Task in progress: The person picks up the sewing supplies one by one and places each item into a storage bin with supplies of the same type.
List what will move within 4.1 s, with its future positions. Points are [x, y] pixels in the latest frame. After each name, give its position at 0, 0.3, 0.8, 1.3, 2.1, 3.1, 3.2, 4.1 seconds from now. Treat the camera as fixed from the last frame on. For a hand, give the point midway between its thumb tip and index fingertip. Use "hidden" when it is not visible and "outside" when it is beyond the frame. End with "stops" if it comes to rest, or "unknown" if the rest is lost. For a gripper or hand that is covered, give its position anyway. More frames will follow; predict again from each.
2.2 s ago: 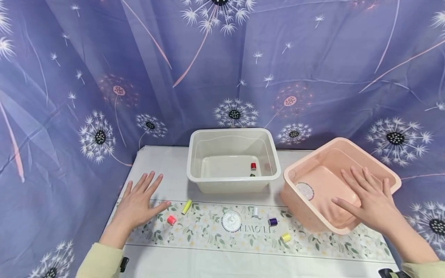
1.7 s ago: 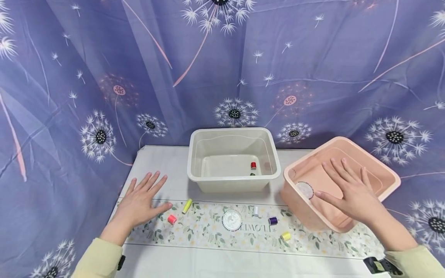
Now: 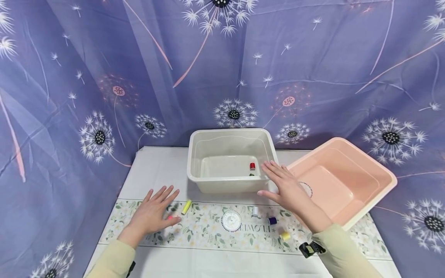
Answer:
left hand: [182, 204] [183, 206] [185, 207] [189, 208] [189, 209] [191, 206] stops

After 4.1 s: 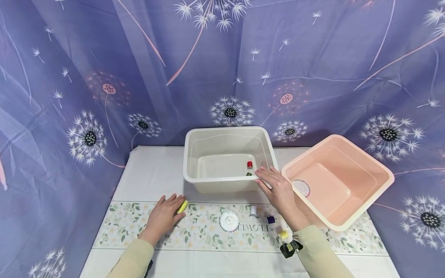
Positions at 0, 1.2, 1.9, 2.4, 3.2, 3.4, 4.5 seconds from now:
long yellow thread spool: [182, 207] [181, 206] [178, 200] [171, 192] [173, 174] [176, 170] [199, 152]
left hand: [187, 206] [183, 206] [179, 200] [172, 192] [173, 175] [176, 170] [200, 153]

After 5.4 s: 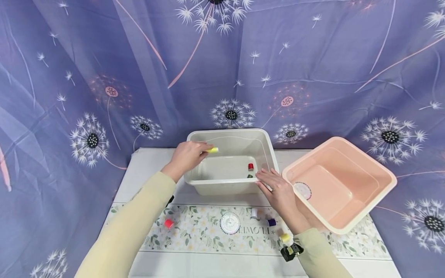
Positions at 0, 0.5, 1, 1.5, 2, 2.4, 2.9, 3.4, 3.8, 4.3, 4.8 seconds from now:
long yellow thread spool: [211, 150] [219, 150] [221, 152] [222, 155] [222, 156] [216, 175] stops
left hand: [213, 150] [221, 151] [222, 153] [224, 156] [224, 158] [224, 158] [227, 154] [222, 152] [220, 153] [209, 157] [195, 162]

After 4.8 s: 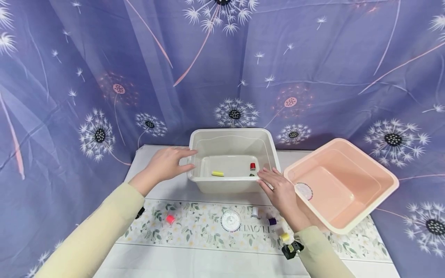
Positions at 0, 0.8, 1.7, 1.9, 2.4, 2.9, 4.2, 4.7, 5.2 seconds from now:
neon pink thread spool: [170, 219] [170, 219] [170, 219] [170, 219] [170, 219] [170, 219] [171, 221] [173, 212] [172, 200]
left hand: [198, 159] [179, 181] [173, 206] [172, 210] [171, 217] [172, 220] [175, 221] [177, 212] [176, 199]

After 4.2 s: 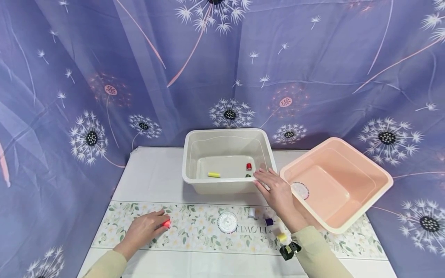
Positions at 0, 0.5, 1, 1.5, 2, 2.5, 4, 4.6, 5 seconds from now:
neon pink thread spool: [167, 224] [169, 215] [167, 203] [167, 184] [176, 171] [191, 164] [224, 153] [233, 153] [237, 153]
left hand: [171, 224] [173, 215] [171, 201] [172, 182] [181, 170] [196, 163] [225, 156] [236, 156] [240, 156]

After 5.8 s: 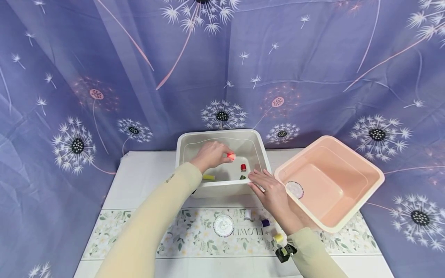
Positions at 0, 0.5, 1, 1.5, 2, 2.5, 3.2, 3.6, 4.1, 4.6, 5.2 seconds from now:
neon pink thread spool: [232, 156] [227, 176] stops
left hand: [236, 158] [235, 155] [230, 154] [220, 156] [208, 160] [199, 169] [194, 181] [195, 184] stops

